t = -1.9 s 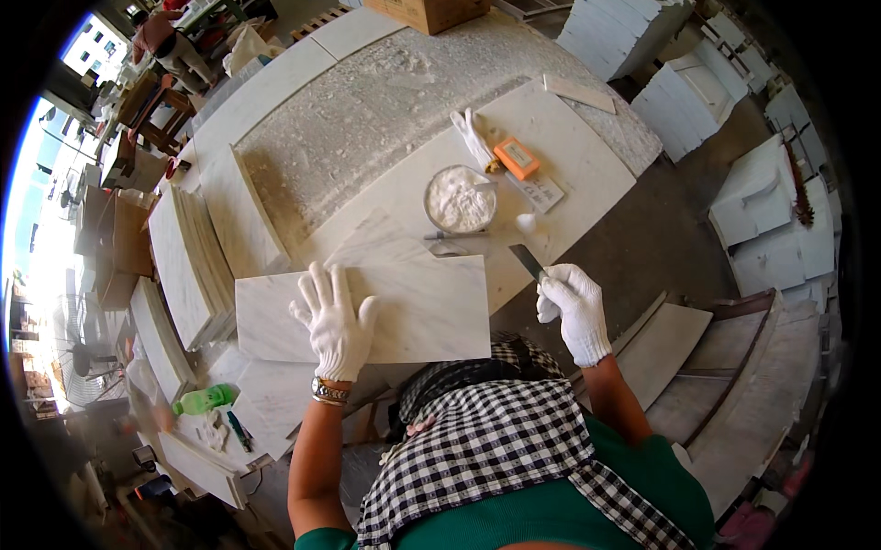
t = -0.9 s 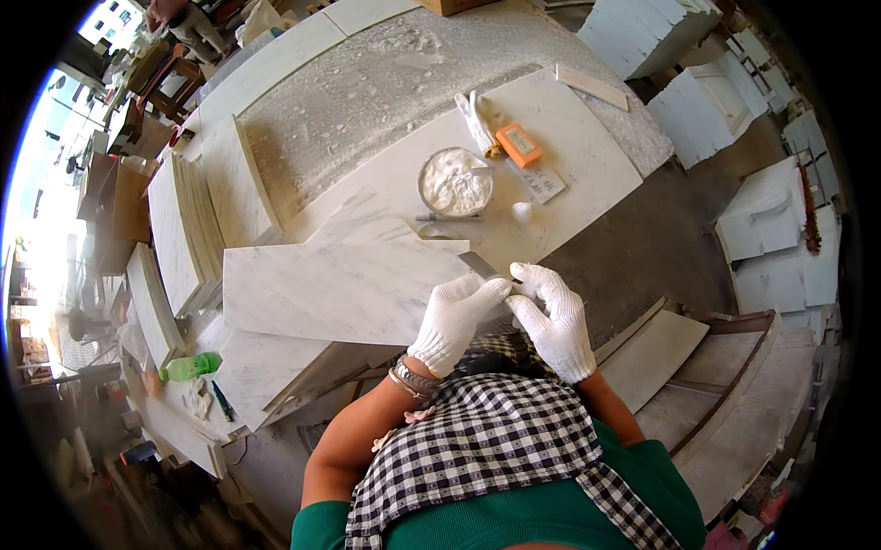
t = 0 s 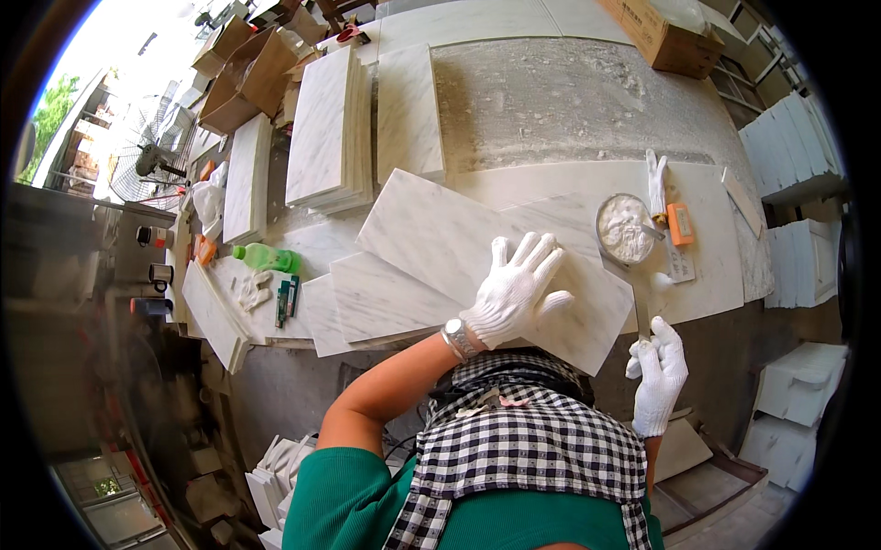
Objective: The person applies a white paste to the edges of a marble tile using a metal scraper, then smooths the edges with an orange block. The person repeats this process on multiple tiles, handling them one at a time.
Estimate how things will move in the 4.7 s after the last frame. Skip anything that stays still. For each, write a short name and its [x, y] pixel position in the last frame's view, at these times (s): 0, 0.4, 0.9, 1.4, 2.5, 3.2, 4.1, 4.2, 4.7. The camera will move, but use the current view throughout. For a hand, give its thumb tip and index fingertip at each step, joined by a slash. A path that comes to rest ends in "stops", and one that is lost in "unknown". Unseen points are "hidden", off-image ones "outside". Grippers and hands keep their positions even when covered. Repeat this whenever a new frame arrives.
white marble tile: [493, 264] [491, 262] [493, 265] [514, 280] [529, 281] stops
metal scraper blade: [643, 313] [657, 318] [662, 300] [661, 297] [612, 282] [614, 281] [631, 284] [617, 282] [646, 286]
left hand: [569, 296]/[560, 248] [402, 163]/[367, 139] [573, 366]/[593, 300] [521, 221]/[493, 181] [518, 213]/[500, 189] [508, 213]/[500, 192] stops
right hand: [645, 342]/[654, 318] [655, 346]/[667, 325] [662, 327]/[671, 306] [668, 322]/[670, 301] [636, 284]/[629, 272] [637, 287]/[632, 277] [653, 295]/[650, 280] [642, 290]/[636, 278] [665, 307]/[663, 288]

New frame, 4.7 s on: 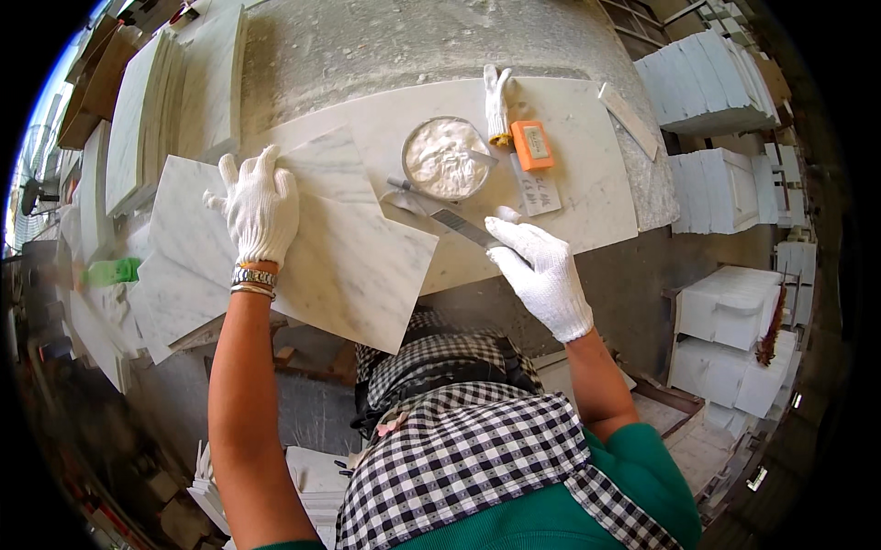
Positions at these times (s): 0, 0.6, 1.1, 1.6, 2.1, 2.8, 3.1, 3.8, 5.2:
metal scraper blade: [464, 228] [435, 229] [424, 231] [430, 226] [376, 236] [393, 249] [413, 227] [422, 233] [460, 238]
left hand: [279, 170]/[274, 149] [279, 172]/[274, 148] [277, 173]/[272, 150] [272, 178]/[269, 152] stops
right hand: [498, 251]/[491, 227] [471, 244]/[460, 224] [468, 245]/[450, 231] [463, 244]/[450, 232] [412, 238]/[391, 234] [429, 246]/[408, 244] [451, 238]/[435, 231] [463, 257]/[452, 232] [461, 248]/[454, 249]

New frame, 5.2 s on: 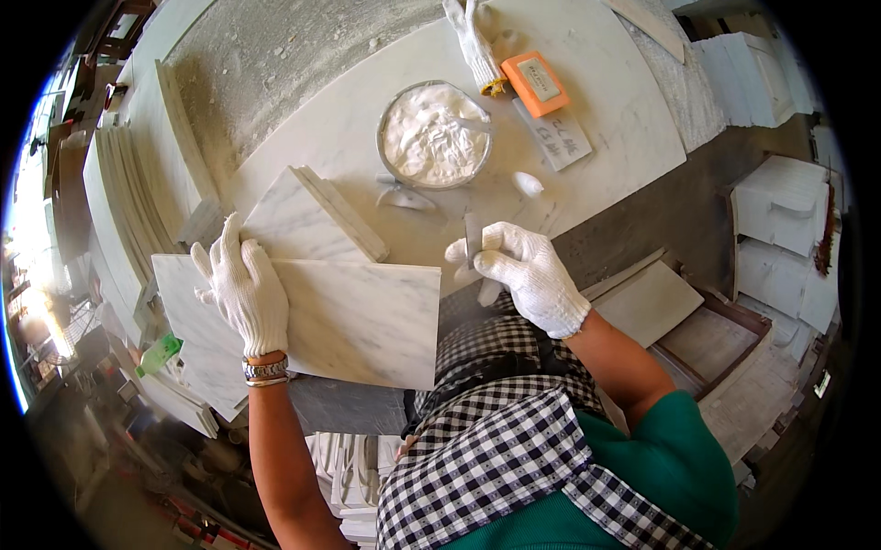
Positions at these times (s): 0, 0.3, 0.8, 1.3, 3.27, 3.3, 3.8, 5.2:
metal scraper blade: [474, 241] [442, 243] [449, 260] [451, 258] [435, 225] [435, 224] [485, 258] [472, 195]
orange sanding block: [534, 82] [534, 82] [534, 82] [534, 82] [534, 82] [534, 82] [534, 82] [611, 138]
left hand: [248, 246]/[238, 217] [245, 240]/[234, 214] [251, 228]/[233, 202] [340, 279]/[348, 230] [315, 279]/[333, 229] [315, 279]/[333, 229] [317, 281]/[332, 233] [310, 247]/[306, 194]
right hand: [477, 254]/[470, 255] [447, 265]/[446, 261] [442, 288]/[447, 282] [444, 290]/[455, 283] [434, 244]/[422, 239] [434, 244]/[422, 239] [477, 282]/[474, 274] [618, 129]/[595, 127]

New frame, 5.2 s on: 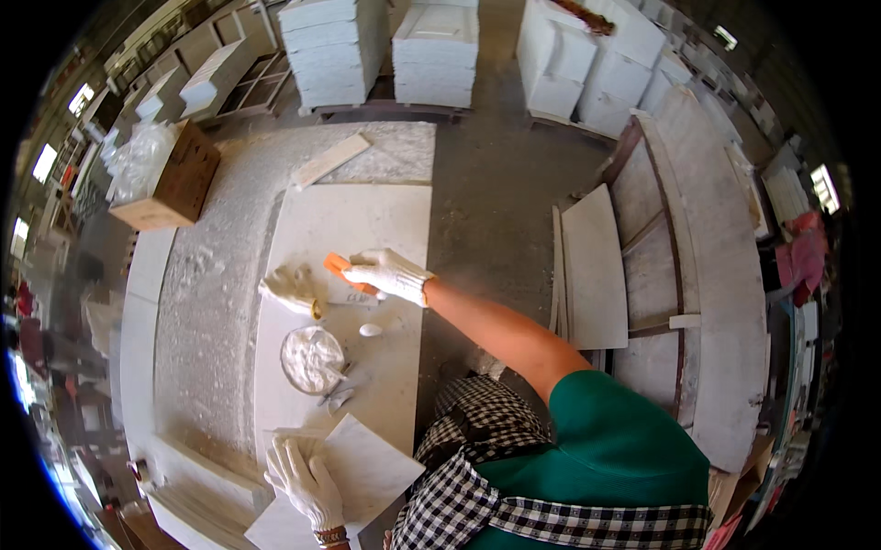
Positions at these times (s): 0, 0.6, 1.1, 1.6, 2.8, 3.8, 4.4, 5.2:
orange sanding block: [350, 272] [456, 383] [463, 367] [494, 359] [509, 370] [533, 363] [535, 360] [526, 370]
left hand: [308, 462]/[283, 441] [331, 440]/[306, 415] [313, 412]/[291, 400] [416, 364]/[394, 351] [474, 361]/[458, 353] [479, 348]/[469, 347] [474, 342]/[468, 346] [427, 354]/[427, 360]
right hand: [338, 272]/[343, 277] [465, 374]/[441, 371] [468, 355]/[446, 363] [502, 347]/[479, 354] [520, 359]/[491, 361] [538, 352]/[517, 360] [539, 348]/[521, 359] [526, 361]/[514, 375]

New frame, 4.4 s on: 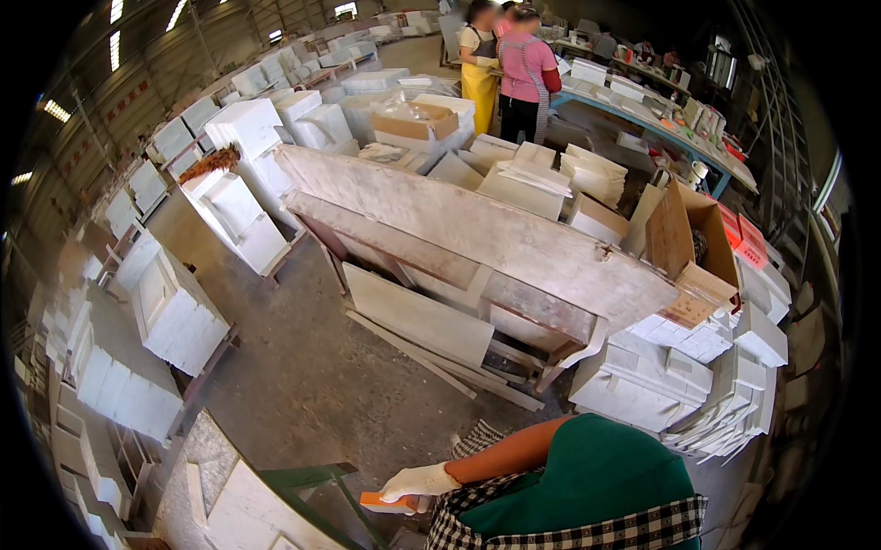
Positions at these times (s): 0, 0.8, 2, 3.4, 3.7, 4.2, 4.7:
orange sanding block: [390, 502] [393, 511] outside outside outside outside outside
left hand: [348, 530]/[353, 531] outside outside stops
right hand: [378, 497]/[385, 507] [385, 510]/[396, 518] outside outside outside outside outside

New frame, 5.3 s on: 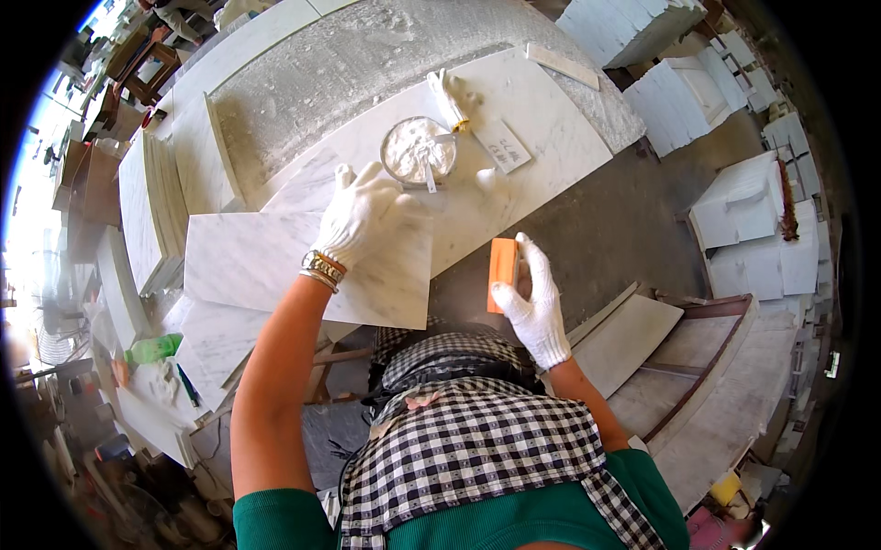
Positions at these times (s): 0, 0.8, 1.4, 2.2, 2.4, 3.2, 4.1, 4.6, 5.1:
white marble tile: [306, 267] [320, 285] [317, 284] [317, 284] [317, 284] [317, 284] [317, 284] [315, 277] [311, 262]
orange sanding block: [504, 275] [441, 247] [438, 247] [468, 262] [454, 306] [519, 187] stops
left hand: [406, 204]/[404, 203] [305, 218]/[283, 195] [295, 223]/[278, 199] [297, 218]/[283, 194] stops
right hand: [492, 285]/[518, 236] [448, 257]/[432, 233] [454, 268]/[432, 240] [470, 269]/[477, 233] [448, 320]/[459, 274] [472, 241]/[479, 212] [485, 251]/[480, 226] [429, 277]/[442, 293] [417, 267]/[447, 215]

